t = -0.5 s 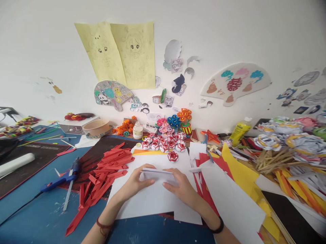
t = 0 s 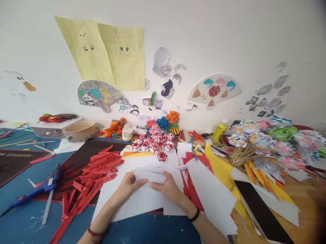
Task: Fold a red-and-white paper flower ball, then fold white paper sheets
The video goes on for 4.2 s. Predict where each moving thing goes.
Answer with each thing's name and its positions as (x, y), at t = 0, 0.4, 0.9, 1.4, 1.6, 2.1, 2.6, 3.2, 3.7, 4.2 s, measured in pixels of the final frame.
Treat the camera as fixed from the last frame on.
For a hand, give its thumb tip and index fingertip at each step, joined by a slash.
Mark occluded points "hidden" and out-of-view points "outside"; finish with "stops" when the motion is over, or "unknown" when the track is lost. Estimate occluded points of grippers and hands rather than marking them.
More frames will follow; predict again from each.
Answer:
stack of small white paper squares: (150, 176) (145, 188) (116, 197) (69, 178) stops
red-and-white paper flower ball: (162, 156) (162, 156) (162, 156) (162, 156) (162, 156) (167, 157) (164, 147) (168, 146) stops
left hand: (148, 180)/(151, 176) (151, 188)/(154, 182) (121, 188)/(123, 182) (111, 186)/(112, 174) (140, 220)/(147, 196) (142, 212)/(153, 195) (133, 180)/(140, 173) (116, 159)/(119, 159) (114, 161)/(119, 157) (115, 164)/(121, 158)
right hand: (151, 184)/(151, 170) (150, 193)/(147, 179) (146, 200)/(144, 198) (156, 201)/(156, 185) (159, 201)/(158, 188) (165, 163)/(167, 150) (160, 148)/(163, 138) (160, 154)/(159, 147) (165, 215)/(160, 197) (166, 220)/(162, 200)

